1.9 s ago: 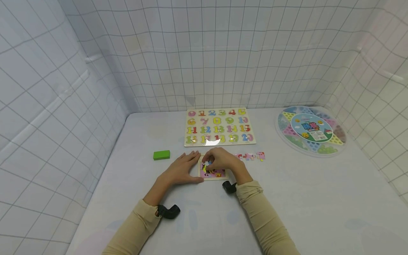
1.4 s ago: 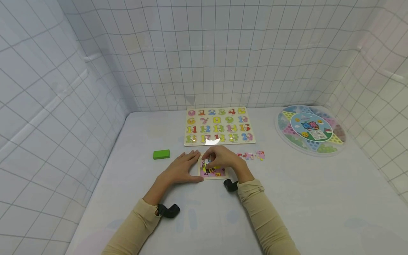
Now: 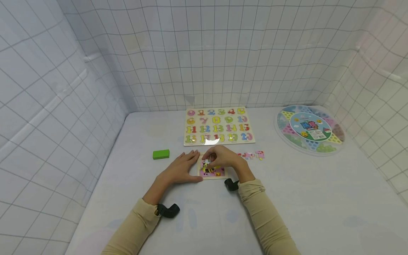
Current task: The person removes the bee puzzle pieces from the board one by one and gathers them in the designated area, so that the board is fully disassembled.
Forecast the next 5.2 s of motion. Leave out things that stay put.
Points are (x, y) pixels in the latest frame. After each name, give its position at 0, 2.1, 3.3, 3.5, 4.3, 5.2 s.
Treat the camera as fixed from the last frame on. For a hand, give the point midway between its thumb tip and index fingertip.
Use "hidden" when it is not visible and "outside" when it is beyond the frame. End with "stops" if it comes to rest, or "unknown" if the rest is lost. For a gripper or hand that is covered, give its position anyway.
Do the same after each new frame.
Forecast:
pink jigsaw piece with bee wing tip: (205, 164) (239, 167) (239, 167) (239, 167) hidden hidden
right hand: (198, 164) (233, 168) (233, 168) (233, 167) (222, 164) (211, 163)

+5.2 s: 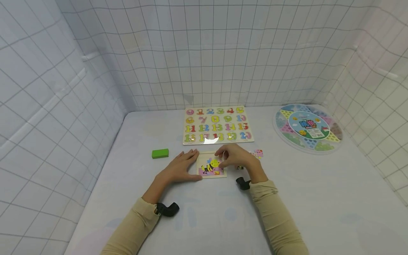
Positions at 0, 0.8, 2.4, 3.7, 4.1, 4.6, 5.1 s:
jigsaw piece with striped bee body and blue wing: (210, 165) (210, 165) (211, 164) (211, 164) (211, 163) (217, 163) (229, 164)
right hand: (210, 162) (204, 164) (205, 164) (204, 162) (205, 162) (212, 163) (223, 163)

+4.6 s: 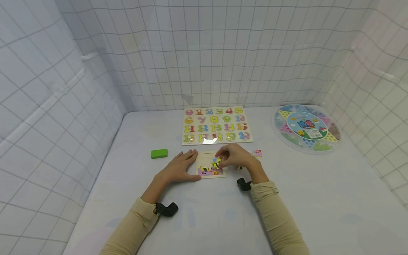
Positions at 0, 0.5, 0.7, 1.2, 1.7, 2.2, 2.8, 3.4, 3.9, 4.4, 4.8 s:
jigsaw piece with striped bee body and blue wing: (216, 163) (228, 164) (233, 164) (242, 164) (246, 165) stops
right hand: (211, 163) (222, 163) (227, 163) (237, 163) (241, 165) (241, 165) (242, 164) (239, 164) (227, 161) (216, 162) (212, 164)

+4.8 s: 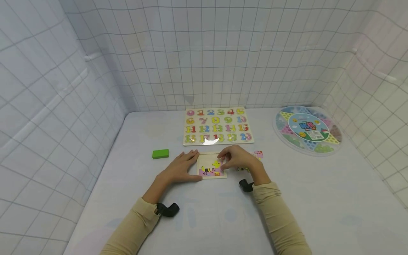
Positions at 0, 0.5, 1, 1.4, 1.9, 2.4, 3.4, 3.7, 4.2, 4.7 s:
jigsaw piece with yellow bee face: (219, 164) (219, 164) (219, 165) (219, 164) (218, 164) (218, 164) (219, 165) (225, 165) (243, 165) (258, 165)
right hand: (213, 164) (211, 166) (211, 167) (211, 166) (212, 166) (212, 166) (213, 167) (220, 166) (238, 167) (252, 165)

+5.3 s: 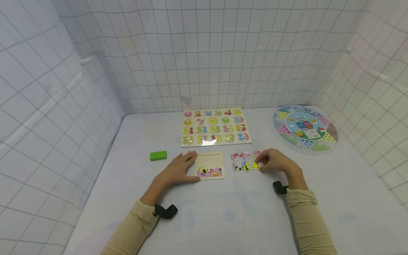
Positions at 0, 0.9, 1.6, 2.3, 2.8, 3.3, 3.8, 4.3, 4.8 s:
right hand: (252, 166) (251, 166) (251, 165) (235, 162) (219, 165) (202, 170) (193, 171) stops

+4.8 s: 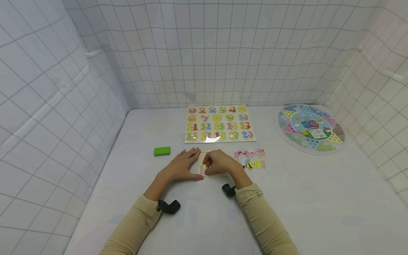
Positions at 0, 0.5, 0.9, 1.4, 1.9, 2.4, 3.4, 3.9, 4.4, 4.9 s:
pink corner jigsaw piece with bee tail: (204, 170) (204, 169) (205, 170) (205, 169) (205, 168) (205, 167) (209, 166) (223, 167) (236, 171) (244, 174)
right hand: (199, 170) (199, 170) (199, 170) (199, 169) (199, 169) (199, 168) (202, 168) (217, 169) (231, 173) (238, 175)

